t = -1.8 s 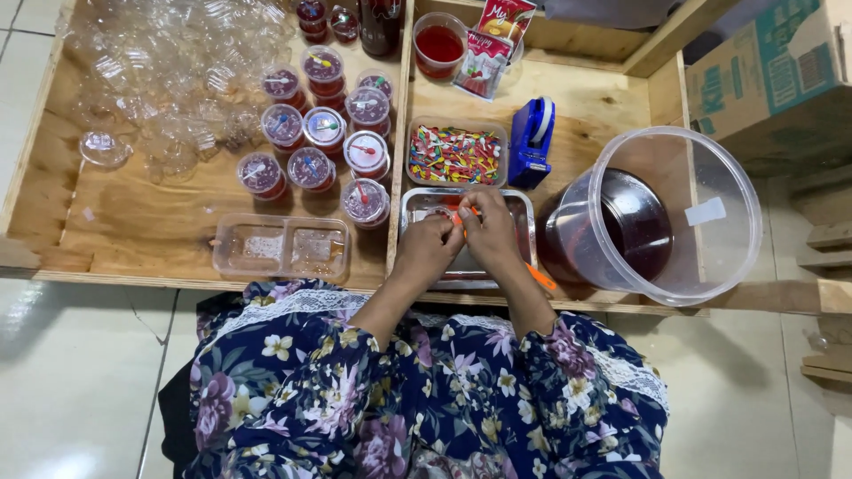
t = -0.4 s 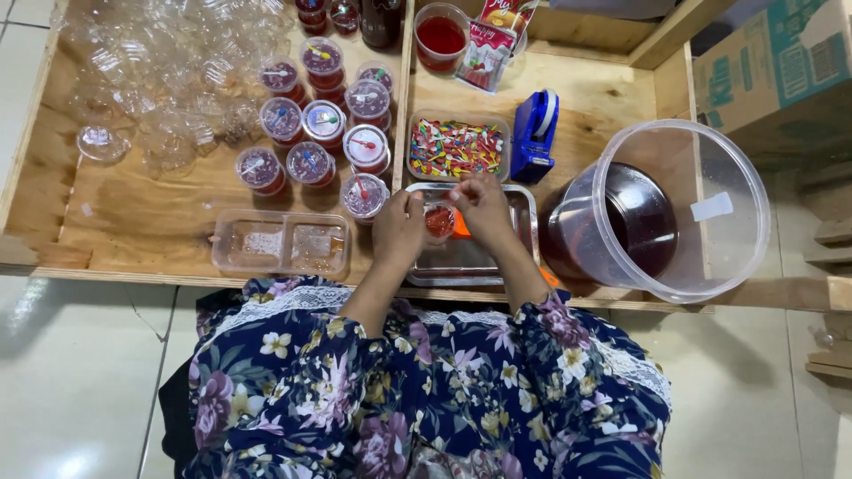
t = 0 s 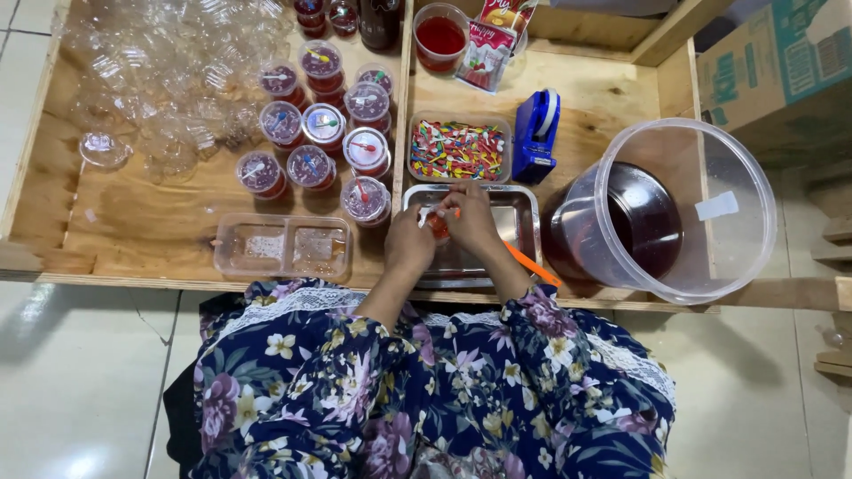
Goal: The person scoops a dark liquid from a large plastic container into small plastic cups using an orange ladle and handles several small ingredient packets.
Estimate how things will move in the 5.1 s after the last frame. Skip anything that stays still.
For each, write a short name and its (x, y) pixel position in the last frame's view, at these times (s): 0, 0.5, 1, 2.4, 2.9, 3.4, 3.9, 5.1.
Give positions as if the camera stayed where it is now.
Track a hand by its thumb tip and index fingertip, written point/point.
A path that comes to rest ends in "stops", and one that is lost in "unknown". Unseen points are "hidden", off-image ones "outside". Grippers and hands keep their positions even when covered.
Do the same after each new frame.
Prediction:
small lidded cup of red liquid: (437, 224) (433, 216) (438, 223) (443, 222) (439, 223) (437, 225) (357, 200) (175, 144)
left hand: (427, 228)/(420, 212) (432, 227)/(428, 214) (434, 226)/(431, 211) (434, 221)/(432, 212) (434, 221)/(432, 212) (439, 215)/(440, 206) (357, 189)/(363, 171) (181, 151)/(185, 143)
right hand: (439, 213)/(442, 212) (433, 216)/(438, 203) (442, 207)/(444, 202) (446, 214)/(447, 202) (441, 214)/(446, 207) (446, 207)/(450, 198) (377, 176)/(388, 166) (202, 131)/(201, 126)

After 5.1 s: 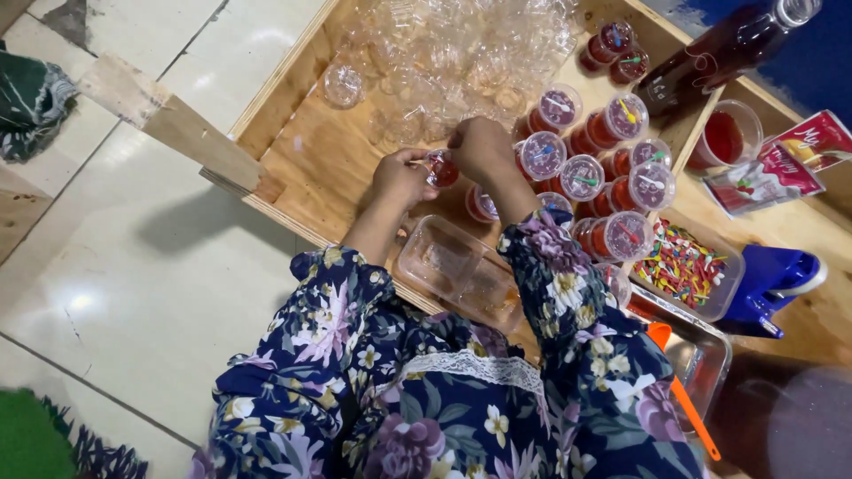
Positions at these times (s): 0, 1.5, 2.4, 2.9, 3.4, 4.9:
small clear cup with hinged lid: (403, 126) (408, 124) (467, 103) (715, 263) (731, 369) (653, 333)
orange plastic ladle: (682, 392) (682, 392) (682, 392) (682, 392) (682, 392) (684, 361)
left hand: (423, 166)/(425, 157) (399, 120)/(396, 105) (458, 118)/(448, 67) (733, 274)/(722, 215) (738, 372)/(735, 323) (664, 300)/(675, 314)
right hand: (448, 155)/(449, 148) (428, 139)/(420, 110) (467, 131)/(491, 73) (706, 284)/(748, 239) (799, 389)/(750, 347) (714, 427)/(710, 413)

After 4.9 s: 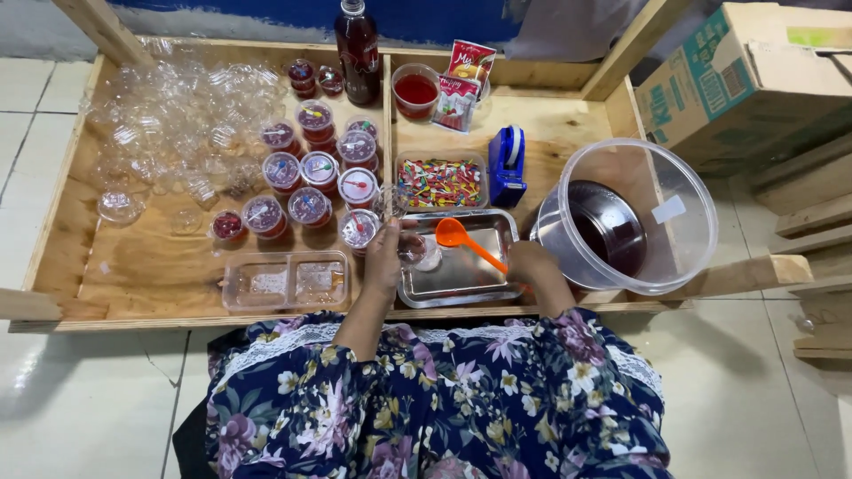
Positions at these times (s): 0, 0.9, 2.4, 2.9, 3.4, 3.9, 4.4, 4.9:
orange plastic ladle: (477, 247) (689, 180) (617, 183) (628, 208) (593, 236) (618, 184) (610, 216) (587, 217)
right hand: (514, 279)/(513, 271) (764, 187)/(759, 185) (647, 183)/(644, 172) (632, 212)/(633, 204) (609, 221)/(603, 224) (638, 188)/(641, 173) (613, 216)/(612, 208) (613, 204)/(602, 202)

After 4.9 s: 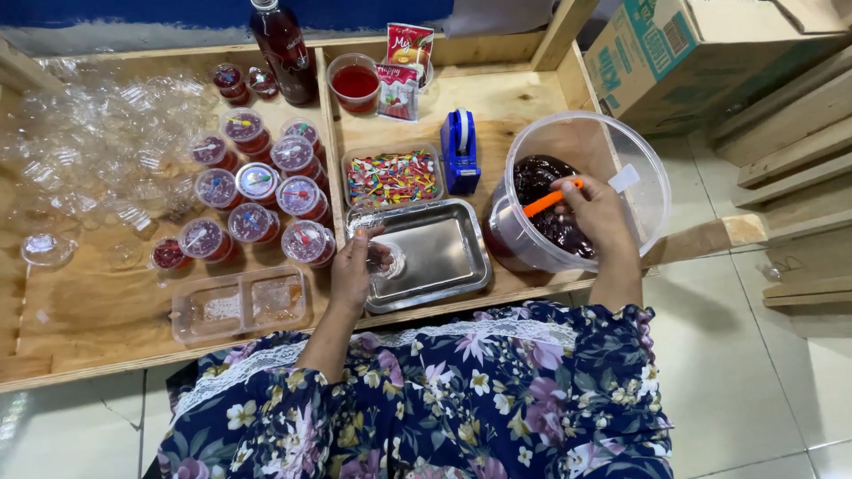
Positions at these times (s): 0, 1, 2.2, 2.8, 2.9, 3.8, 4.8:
orange plastic ladle: (546, 201) (568, 205) (575, 185) (544, 212) (543, 200) (564, 201) (571, 171)
right hand: (570, 184)/(559, 183) (575, 195)/(572, 195) (590, 183)/(586, 178) (560, 196)/(552, 200) (567, 186)/(555, 187) (574, 194)/(567, 192) (596, 170)/(596, 160)

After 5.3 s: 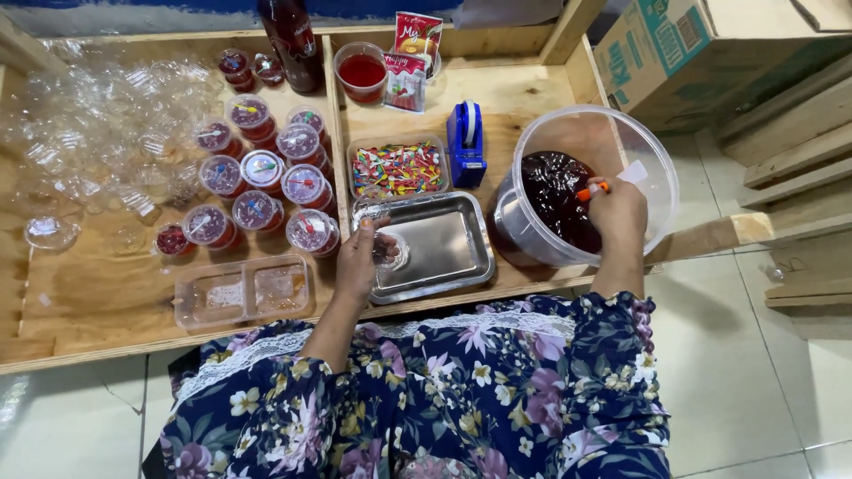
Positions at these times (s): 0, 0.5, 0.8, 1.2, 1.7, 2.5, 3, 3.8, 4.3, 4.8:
small clear cup with hinged lid: (385, 246) (384, 246) (384, 246) (383, 246) (386, 246) (388, 244) (390, 244) (384, 225) (372, 221) (372, 222)
orange plastic ladle: (587, 192) (553, 208) (557, 180) (579, 169) (565, 215) (591, 172) (630, 158) (561, 151) (470, 176) (419, 200)
left hand: (366, 221)/(386, 219) (365, 222)/(386, 220) (364, 222)/(386, 220) (366, 220)/(387, 220) (365, 219)/(387, 218) (365, 219)/(383, 216) (365, 219)/(387, 226) (357, 204)/(374, 192) (341, 200)/(365, 191) (343, 202)/(364, 197)
right hand: (593, 191)/(591, 185) (571, 193)/(564, 193) (588, 169)/(576, 164) (596, 171)/(592, 161) (575, 195)/(572, 201) (647, 156)/(629, 158) (700, 154)/(683, 152) (665, 149)/(633, 147) (552, 161)/(530, 162) (463, 207)/(452, 202)

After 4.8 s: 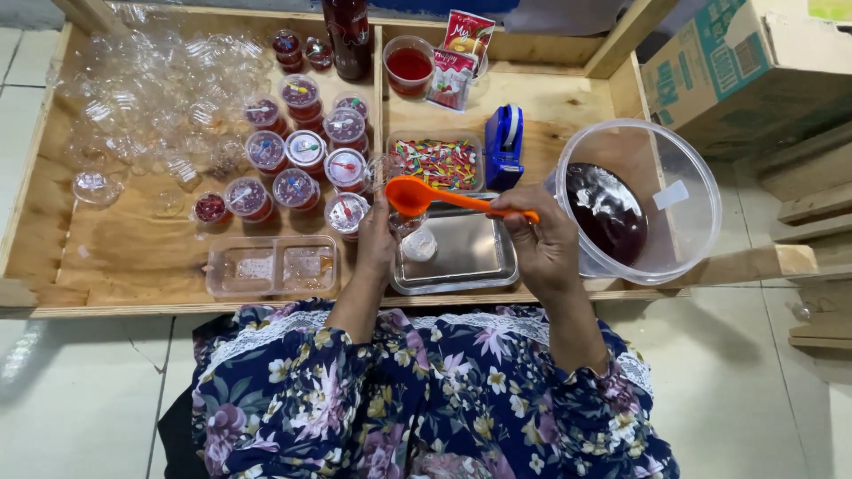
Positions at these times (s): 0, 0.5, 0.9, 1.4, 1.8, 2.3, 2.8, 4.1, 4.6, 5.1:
small clear cup with hinged lid: (402, 217) (405, 222) (406, 232) (407, 233) (406, 230) (400, 223) (398, 222) (415, 241) (413, 238) (402, 225)
orange plastic ladle: (462, 201) (630, 158) (645, 186) (629, 191) (680, 189) (569, 180) (469, 197) (625, 191) (669, 190) (586, 179)
left hand: (376, 194)/(396, 191) (381, 199)/(407, 194) (386, 204)/(410, 202) (389, 206)/(409, 201) (385, 205)/(410, 202) (372, 196)/(400, 196) (370, 193)/(397, 195) (398, 209)/(429, 222) (390, 206)/(424, 215) (375, 200)/(408, 205)
right hand: (507, 212)/(495, 206) (728, 182)/(708, 171) (696, 182)/(686, 179) (670, 183)/(661, 180) (769, 200)/(742, 194) (675, 181)/(643, 179) (530, 204)/(508, 201) (667, 183)/(658, 179) (753, 193)/(727, 191) (684, 185)/(659, 183)

